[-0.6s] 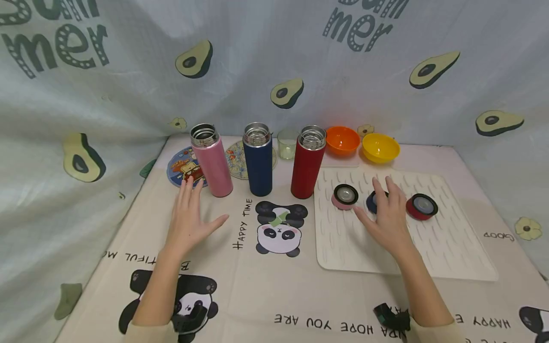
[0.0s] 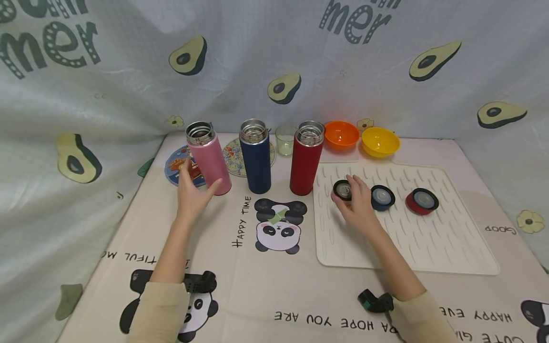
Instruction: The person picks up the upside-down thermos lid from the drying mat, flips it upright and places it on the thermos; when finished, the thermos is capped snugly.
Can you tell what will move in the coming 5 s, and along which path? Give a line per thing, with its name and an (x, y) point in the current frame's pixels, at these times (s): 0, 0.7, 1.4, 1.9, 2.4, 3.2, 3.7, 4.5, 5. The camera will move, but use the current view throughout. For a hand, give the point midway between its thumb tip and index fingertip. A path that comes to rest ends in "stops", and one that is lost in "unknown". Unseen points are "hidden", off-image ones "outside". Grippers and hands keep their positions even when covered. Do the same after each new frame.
pink thermos lid: (343, 191) (344, 192) (343, 190) (319, 193) (280, 205) (271, 207) (265, 191) (273, 216) (275, 214)
left hand: (201, 168) (203, 183) (210, 193) (225, 198) (258, 203) (256, 204) (250, 193) (260, 216) (250, 208)
right hand: (337, 187) (342, 190) (339, 191) (314, 194) (277, 206) (267, 209) (272, 203) (270, 213) (272, 213)

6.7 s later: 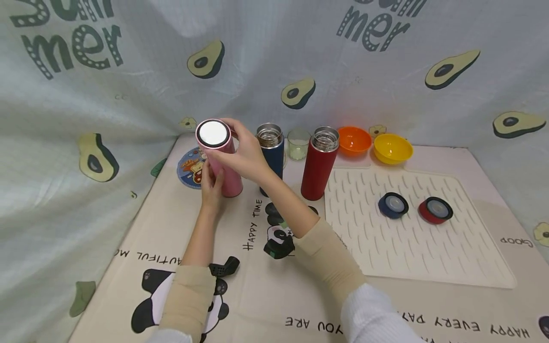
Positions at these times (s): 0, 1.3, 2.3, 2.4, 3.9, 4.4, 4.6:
right hand: (211, 137) (211, 127) (213, 126) (213, 126) (212, 129) stops

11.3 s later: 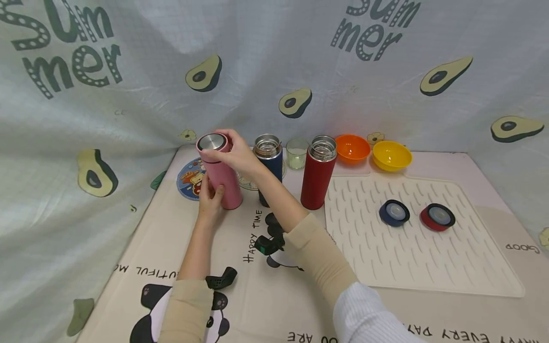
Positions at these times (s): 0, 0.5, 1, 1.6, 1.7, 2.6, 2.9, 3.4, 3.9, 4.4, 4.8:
right hand: (207, 142) (205, 143) (205, 142) (206, 141) (207, 140) (204, 144) (206, 142) (207, 145) (207, 143) (227, 165) (284, 189)

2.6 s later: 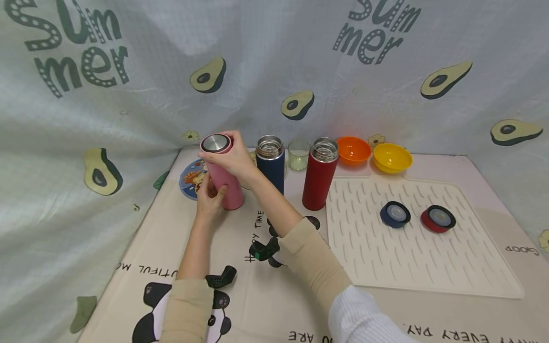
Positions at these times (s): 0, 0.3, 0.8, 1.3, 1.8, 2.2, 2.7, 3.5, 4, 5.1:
navy blue thermos lid: (395, 214) (395, 214) (395, 214) (395, 214) (395, 214) (395, 214) (395, 214) (396, 213) (376, 208) (311, 224)
left hand: (218, 174) (218, 174) (218, 174) (218, 175) (218, 175) (221, 181) (224, 184) (224, 215) (266, 223) (301, 217)
right hand: (208, 144) (210, 143) (210, 145) (211, 144) (231, 165) (287, 189) (380, 190) (392, 210) (371, 207) (306, 226)

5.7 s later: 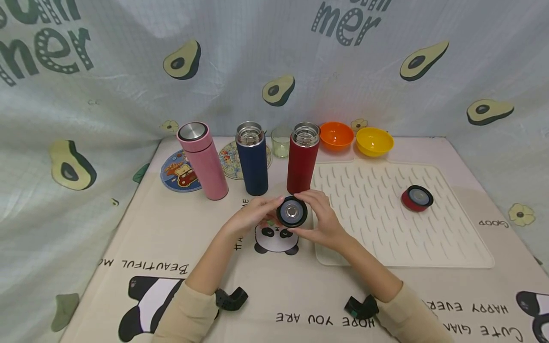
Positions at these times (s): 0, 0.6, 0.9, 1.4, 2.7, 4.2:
navy blue thermos lid: (292, 212) (293, 207) (293, 198) (300, 204) (285, 168) (247, 126)
left hand: (282, 206) (277, 205) (281, 202) (287, 206) (242, 160) (248, 168)
right hand: (288, 212) (291, 210) (297, 198) (298, 201) (281, 168) (242, 126)

